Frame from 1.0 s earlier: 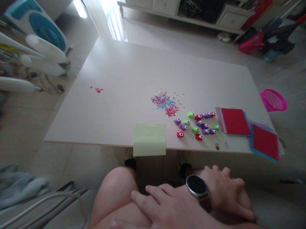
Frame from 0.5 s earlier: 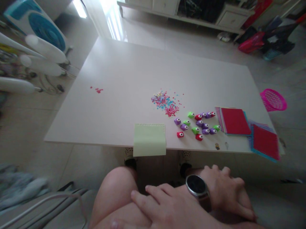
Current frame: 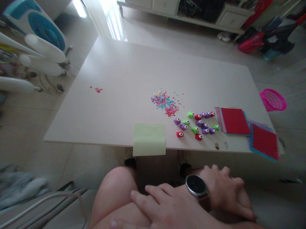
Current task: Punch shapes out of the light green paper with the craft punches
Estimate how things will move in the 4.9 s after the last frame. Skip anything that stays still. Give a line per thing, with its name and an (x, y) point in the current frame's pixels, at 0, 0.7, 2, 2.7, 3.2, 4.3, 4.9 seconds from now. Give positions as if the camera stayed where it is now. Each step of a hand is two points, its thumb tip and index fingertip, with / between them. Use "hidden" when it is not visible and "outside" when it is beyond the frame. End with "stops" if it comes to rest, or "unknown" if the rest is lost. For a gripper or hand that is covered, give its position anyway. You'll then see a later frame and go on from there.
right hand: (137, 224)/(129, 205) (136, 226)/(125, 213) (140, 228)/(133, 196) (139, 221)/(131, 200) (140, 226)/(134, 193) (138, 224)/(130, 205) (138, 226)/(130, 207)

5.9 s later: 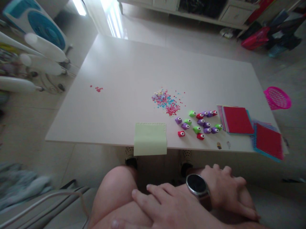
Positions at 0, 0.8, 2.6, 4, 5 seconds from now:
green craft punch: (197, 130) (197, 130) (197, 130) (179, 132) (170, 132)
left hand: (273, 225)/(242, 190) (265, 222)/(242, 191) (188, 176)/(190, 173) (159, 147)/(166, 138) (161, 148)/(169, 138)
right hand: (142, 228)/(133, 197) outside/(123, 221) (180, 152)/(176, 141) (182, 134)/(179, 132) (173, 133)/(170, 131)

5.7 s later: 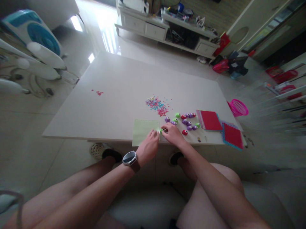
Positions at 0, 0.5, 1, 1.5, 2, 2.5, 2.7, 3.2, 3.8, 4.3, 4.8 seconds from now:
left hand: (154, 143)/(160, 134) (159, 145)/(161, 137) (154, 142)/(157, 136) (154, 142)/(158, 137) (153, 140)/(161, 130) (154, 139)/(161, 130) (154, 139)/(161, 130) (153, 140)/(156, 137) (153, 141)/(156, 139) stops
right hand: (163, 131)/(161, 130) (163, 131)/(160, 129) (163, 129)/(162, 129) (162, 130)/(161, 130) (162, 130)/(161, 130) (162, 130)/(161, 130) (161, 130)/(160, 130) (166, 129)/(165, 126) (170, 128)/(165, 127) (172, 126)/(168, 122) (169, 124)/(165, 120)

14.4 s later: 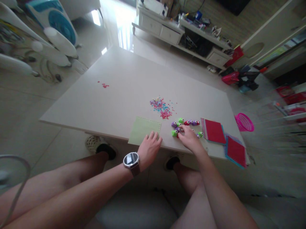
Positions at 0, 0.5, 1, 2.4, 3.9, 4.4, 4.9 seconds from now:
purple craft punch: (180, 130) (181, 130) (167, 132) (164, 134) stops
left hand: (153, 146)/(160, 140) (156, 145)/(159, 142) (158, 144)/(157, 147) (160, 145)/(159, 145) (156, 143)/(159, 139) (154, 144)/(159, 142) (153, 142)/(164, 134)
right hand: (179, 133)/(178, 128) (180, 130)/(178, 130) (168, 131)/(167, 132) (164, 136)/(164, 135) (164, 134)/(164, 135) (163, 134)/(162, 134) (165, 133)/(163, 133)

